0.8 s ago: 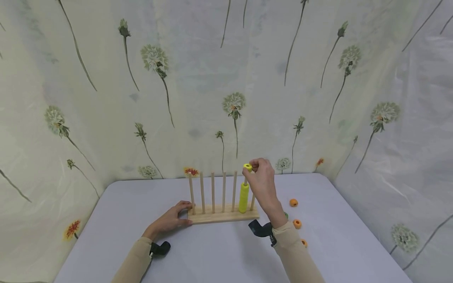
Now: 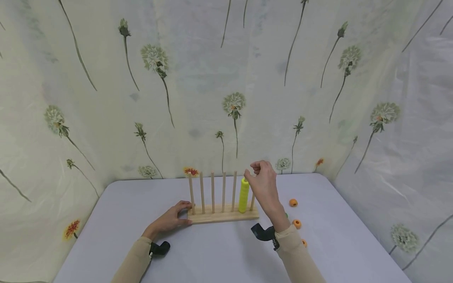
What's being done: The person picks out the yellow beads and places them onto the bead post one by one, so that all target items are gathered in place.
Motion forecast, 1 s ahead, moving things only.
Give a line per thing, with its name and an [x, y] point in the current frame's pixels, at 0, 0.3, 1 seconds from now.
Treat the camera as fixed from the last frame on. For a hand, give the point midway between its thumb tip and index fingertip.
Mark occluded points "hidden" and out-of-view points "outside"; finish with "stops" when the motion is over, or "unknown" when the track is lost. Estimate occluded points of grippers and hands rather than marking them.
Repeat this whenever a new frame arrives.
right hand: [256, 169] [257, 174] [257, 193]

